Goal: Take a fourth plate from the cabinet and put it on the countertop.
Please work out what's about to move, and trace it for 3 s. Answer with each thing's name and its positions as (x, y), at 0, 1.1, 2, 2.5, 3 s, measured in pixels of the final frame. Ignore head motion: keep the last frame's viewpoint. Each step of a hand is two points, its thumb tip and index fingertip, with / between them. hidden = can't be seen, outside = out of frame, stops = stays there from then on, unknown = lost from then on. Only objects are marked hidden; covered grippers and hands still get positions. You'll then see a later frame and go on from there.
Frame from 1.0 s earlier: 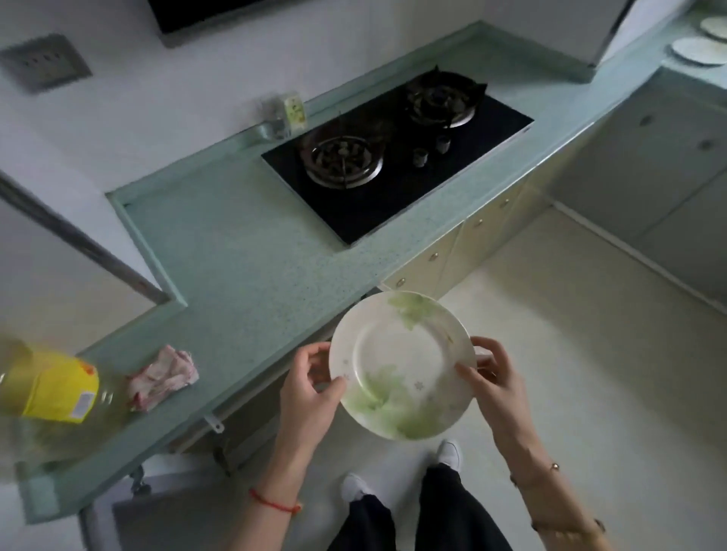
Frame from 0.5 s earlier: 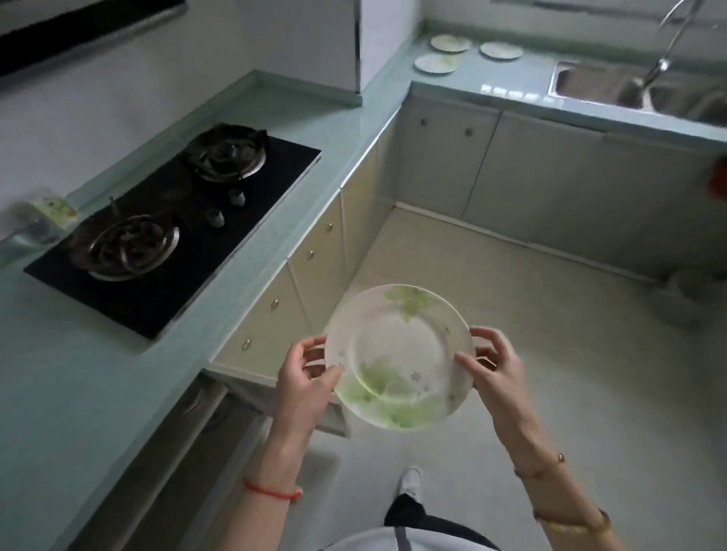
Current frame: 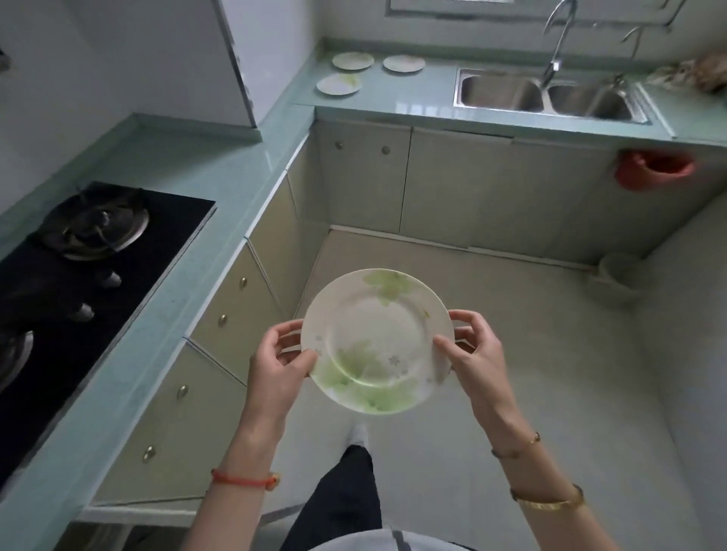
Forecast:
white plate with green floral pattern: (377, 341) (430, 107) (407, 56) (390, 68) (390, 84)
left hand: (312, 357)/(307, 325) (395, 109)/(395, 94) (383, 59)/(378, 49) (370, 68)/(367, 65) (371, 85)/(371, 81)
right hand: (436, 340)/(441, 320) (464, 110)/(469, 100) (429, 55)/(433, 49) (411, 68)/(415, 67) (410, 83)/(413, 83)

